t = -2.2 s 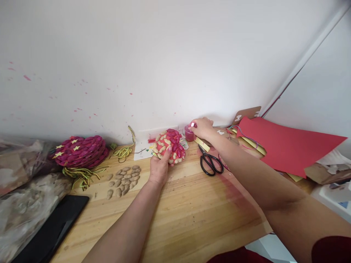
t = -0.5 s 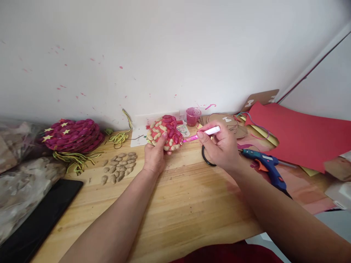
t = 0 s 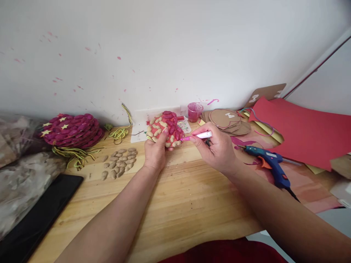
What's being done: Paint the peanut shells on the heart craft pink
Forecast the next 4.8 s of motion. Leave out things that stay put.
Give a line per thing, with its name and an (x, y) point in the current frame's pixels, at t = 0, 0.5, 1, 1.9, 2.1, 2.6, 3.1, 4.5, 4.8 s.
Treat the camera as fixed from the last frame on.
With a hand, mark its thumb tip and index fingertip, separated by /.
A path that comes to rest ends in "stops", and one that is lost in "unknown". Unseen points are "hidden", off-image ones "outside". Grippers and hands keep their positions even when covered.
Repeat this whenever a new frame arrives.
pink and white paintbrush: (196, 137) (196, 137) (196, 136) (204, 130) (206, 128) (205, 130) (205, 127) (206, 128) (204, 131)
right hand: (192, 137)/(195, 137) (192, 138)/(194, 138) (193, 136)/(196, 138) (203, 128)/(205, 128) (204, 127)/(206, 126) (204, 126)/(206, 126) (206, 123)/(207, 124) (206, 125)/(208, 124) (204, 128)/(206, 128)

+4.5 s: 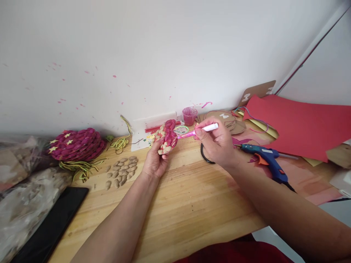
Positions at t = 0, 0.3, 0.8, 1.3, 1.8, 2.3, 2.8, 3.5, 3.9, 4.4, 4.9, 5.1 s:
pink and white paintbrush: (197, 131) (195, 135) (199, 132) (195, 136) (197, 132) (192, 140) (195, 137) (193, 139) (191, 140) stops
right hand: (196, 130)/(199, 128) (194, 133)/(197, 132) (196, 133)/(199, 133) (194, 132)/(197, 132) (195, 131)/(198, 131) (189, 141)/(191, 140) (191, 139)/(193, 138) (189, 139)/(192, 137) (188, 140)/(192, 140) (187, 142)/(191, 142) (186, 143)/(191, 142) (185, 144)/(189, 144)

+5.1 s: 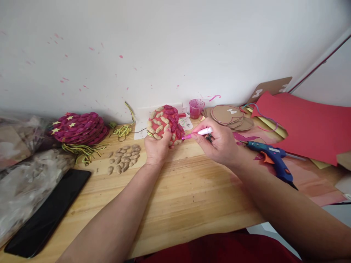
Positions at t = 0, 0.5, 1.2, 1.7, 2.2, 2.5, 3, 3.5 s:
pink and white paintbrush: (197, 134) (202, 128) (205, 125) (210, 121) stops
right hand: (192, 135)/(196, 135) (199, 126)/(202, 126) (203, 121)/(207, 122) (209, 117)/(211, 118) stops

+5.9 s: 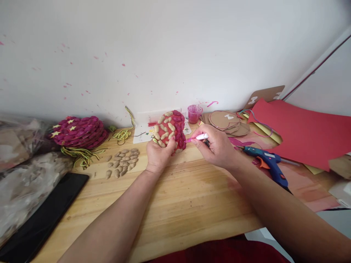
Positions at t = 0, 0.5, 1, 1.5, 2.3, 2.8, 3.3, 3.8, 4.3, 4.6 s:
pink and white paintbrush: (196, 138) (196, 138) (195, 137) (194, 140) (194, 140) (194, 139) (198, 136) (200, 134) (199, 136) (201, 133)

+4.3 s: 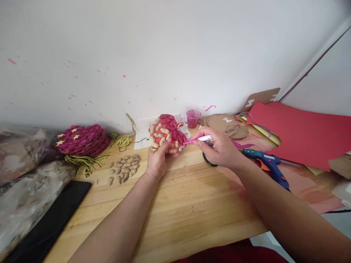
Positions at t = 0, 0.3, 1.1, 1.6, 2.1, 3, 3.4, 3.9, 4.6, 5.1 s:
pink and white paintbrush: (197, 140) (199, 137) (199, 137) (210, 131) (210, 130) (206, 131) (207, 130) (205, 132) stops
left hand: (173, 138)/(169, 135) (177, 139)/(173, 137) (177, 139)/(173, 140) (176, 138)/(173, 131) (177, 139)/(173, 148) (183, 142)/(176, 139) (182, 142)/(176, 142) (180, 141)/(175, 145) (180, 140)/(174, 141) (180, 140)/(173, 144)
right hand: (194, 141)/(194, 142) (196, 139)/(196, 140) (194, 138)/(197, 139) (206, 130)/(206, 131) (205, 132)/(204, 130) (202, 131)/(203, 131) stops

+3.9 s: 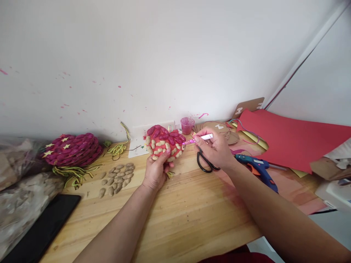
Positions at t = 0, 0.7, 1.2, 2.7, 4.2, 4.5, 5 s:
pink and white paintbrush: (198, 140) (198, 139) (197, 138) (200, 136) (202, 134) (206, 121) (190, 117)
right hand: (195, 137)/(195, 139) (196, 136)/(197, 139) (195, 138)/(196, 139) (198, 133)/(200, 135) (200, 131)/(202, 134) (203, 117)/(206, 119) (190, 120)/(190, 119)

